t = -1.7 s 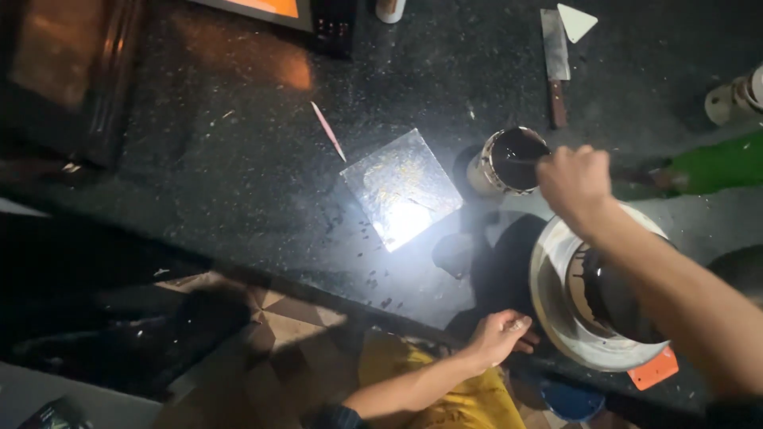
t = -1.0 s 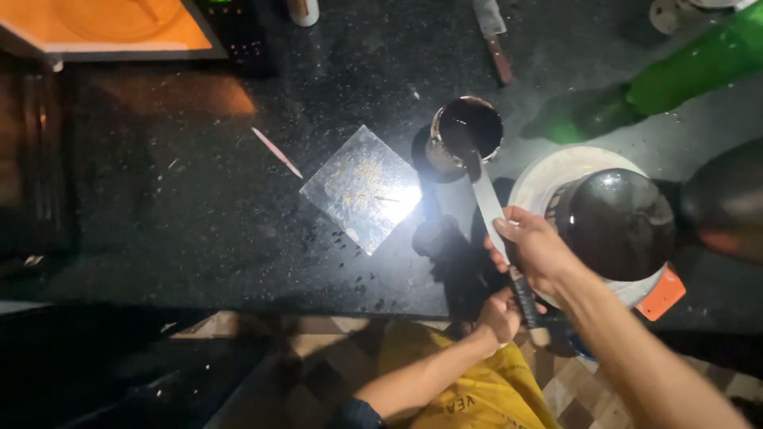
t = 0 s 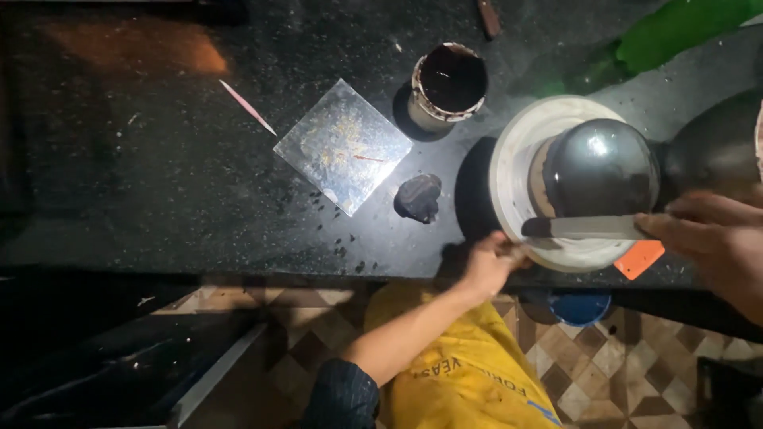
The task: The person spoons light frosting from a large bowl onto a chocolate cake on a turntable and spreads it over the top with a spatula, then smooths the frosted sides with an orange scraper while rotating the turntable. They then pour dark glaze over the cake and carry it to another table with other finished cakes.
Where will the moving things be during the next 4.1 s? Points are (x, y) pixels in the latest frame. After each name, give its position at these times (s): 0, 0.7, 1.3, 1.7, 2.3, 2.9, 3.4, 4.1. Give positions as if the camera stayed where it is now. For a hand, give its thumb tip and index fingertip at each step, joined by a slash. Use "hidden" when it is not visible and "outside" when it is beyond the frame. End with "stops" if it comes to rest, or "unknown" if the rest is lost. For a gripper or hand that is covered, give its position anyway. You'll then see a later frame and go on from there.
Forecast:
long metal spatula with black handle: (626, 226) (630, 168) (659, 170) (658, 175) (651, 179) (648, 181) (652, 185) (650, 190)
dark glazed round cake: (598, 174) (591, 167) (593, 162) (594, 160) (590, 161) (596, 159) (600, 159) (601, 163)
left hand: (519, 243)/(522, 235) (519, 242)/(520, 237) (503, 231)/(504, 225) (491, 219)/(493, 217) (485, 215)/(486, 213) (496, 225)/(499, 220) (495, 222)/(496, 215) (499, 228)/(500, 222)
right hand: (676, 246)/(641, 218) (620, 211)/(624, 196) (619, 216)/(625, 206) (626, 228)/(622, 212) stops

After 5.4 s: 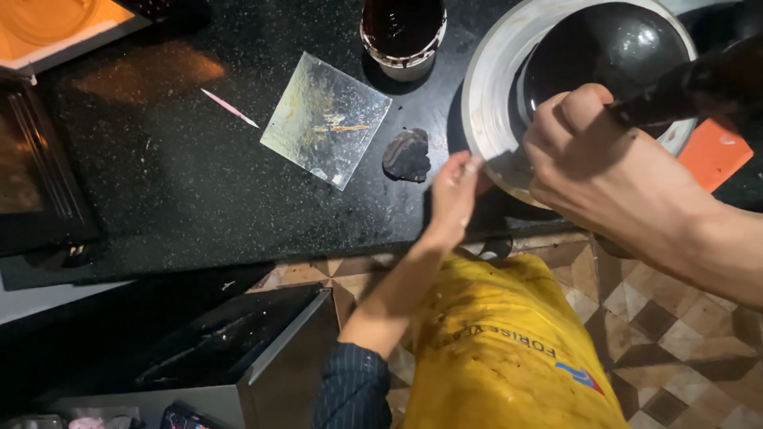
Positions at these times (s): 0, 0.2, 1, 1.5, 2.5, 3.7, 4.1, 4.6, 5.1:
long metal spatula with black handle: (622, 116) (621, 115) (624, 107) (629, 110) (615, 252) (414, 104) (429, 175) (581, 275) (605, 156)
white round cake turntable: (578, 100) (579, 99) (580, 98) (581, 99) (554, 94) (510, 38) (510, 38) (518, 54) (559, 59)
dark glazed round cake: (604, 74) (605, 72) (606, 70) (604, 73) (554, 80) (527, 20) (527, 20) (526, 50) (537, 53)
left hand: (480, 162)/(484, 157) (497, 173)/(497, 166) (481, 158)/(485, 157) (470, 155)/(477, 152) (423, 137)/(439, 136) (337, 193)/(360, 197) (360, 183)/(374, 183) (440, 141)/(443, 142) (427, 125)/(432, 115)
right hand: (601, 170)/(592, 139) (590, 161)/(586, 133) (597, 160)/(594, 133) (593, 169)/(596, 143) (629, 274)/(617, 258) (414, 141)/(415, 101) (427, 175)/(425, 180) (579, 292)/(585, 288) (609, 163)/(613, 160)

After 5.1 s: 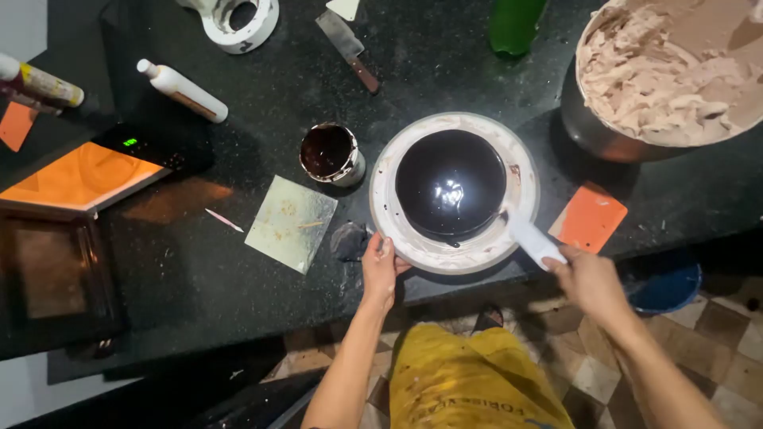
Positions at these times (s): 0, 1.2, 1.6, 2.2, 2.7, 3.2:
long metal spatula with black handle: (546, 250) (535, 240) (539, 243) (535, 236) (518, 245) (460, 274)
dark glazed round cake: (451, 184) (486, 184) (486, 184) (483, 169) (454, 185) (394, 202)
square silver cake board: (291, 224) (308, 270) (318, 301) (359, 227) (423, 207) (403, 209)
left hand: (389, 239)/(395, 230) (310, 310)/(302, 331) (321, 336)/(322, 333) (375, 282)/(351, 258) (430, 268)/(406, 227) (378, 274)/(362, 233)
right hand: (549, 258)/(557, 253) (537, 246)/(549, 267) (543, 250)/(554, 269) (537, 244)/(546, 261) (519, 253)/(534, 275) (464, 278)/(468, 291)

